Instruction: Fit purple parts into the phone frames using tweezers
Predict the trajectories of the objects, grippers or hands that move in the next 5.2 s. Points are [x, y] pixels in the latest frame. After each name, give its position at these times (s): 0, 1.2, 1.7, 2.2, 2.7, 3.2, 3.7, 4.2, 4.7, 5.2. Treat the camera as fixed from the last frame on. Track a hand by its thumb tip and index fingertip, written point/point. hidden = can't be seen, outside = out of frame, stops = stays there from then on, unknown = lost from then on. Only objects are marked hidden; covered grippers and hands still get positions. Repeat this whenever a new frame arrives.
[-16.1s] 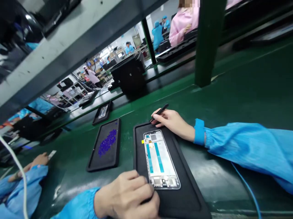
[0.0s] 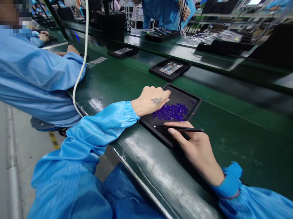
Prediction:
black tweezers: [180, 128] [195, 128] [182, 129] [180, 129] [190, 130] [198, 131] [201, 133] [208, 123] [224, 126] [276, 178]
left hand: [167, 98]/[163, 97] [165, 99]/[161, 97] [164, 99]/[160, 98] [164, 100]/[160, 98] [163, 101]/[159, 99] [164, 101]/[159, 99] [163, 101]/[159, 99] [164, 101]/[159, 99] [171, 96]/[169, 93] [173, 104]/[175, 104]
right hand: [169, 127]/[164, 124] [181, 126]/[176, 122] [172, 127]/[167, 124] [171, 127]/[165, 123] [177, 127]/[173, 127] [184, 127]/[180, 129] [185, 128]/[181, 132] [199, 117]/[192, 125] [212, 122]/[209, 119] [251, 162]/[243, 168]

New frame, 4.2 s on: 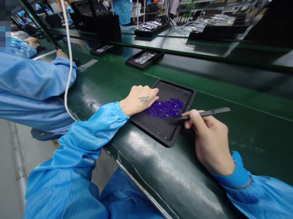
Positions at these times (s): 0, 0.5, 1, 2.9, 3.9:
black tweezers: [200, 114] [216, 115] [275, 165] [263, 179] [286, 181]
left hand: [156, 97]/[152, 95] [161, 91]/[160, 88] [164, 98]/[167, 98] unknown
right hand: [190, 109]/[185, 118] [204, 113]/[202, 110] [247, 151]/[240, 157] [236, 171]/[227, 166] [244, 168]/[240, 165]

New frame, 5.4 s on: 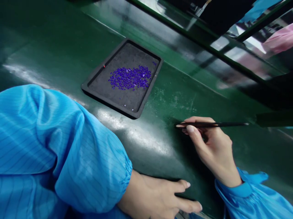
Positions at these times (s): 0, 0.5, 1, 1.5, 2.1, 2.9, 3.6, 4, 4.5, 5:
black tweezers: [212, 125] [209, 119] [209, 119] [210, 121] [209, 120] [211, 113] [214, 123] [213, 122] [211, 117] [212, 120]
left hand: [153, 212]/[149, 206] [155, 214]/[146, 205] [150, 206]/[156, 214] [150, 207]/[158, 216] [150, 208]/[159, 218] [150, 209]/[149, 207] [149, 209]/[159, 218] [149, 211]/[158, 218] [151, 209]/[150, 206] [148, 207]/[158, 217]
right hand: [186, 124]/[185, 120] [188, 121]/[186, 117] [187, 121]/[187, 117] [188, 122]/[187, 118] [187, 123]/[186, 119] [191, 114]/[191, 112] [189, 121]/[192, 118] [189, 120]/[191, 117] [189, 117]/[191, 116] [188, 119]/[191, 116]

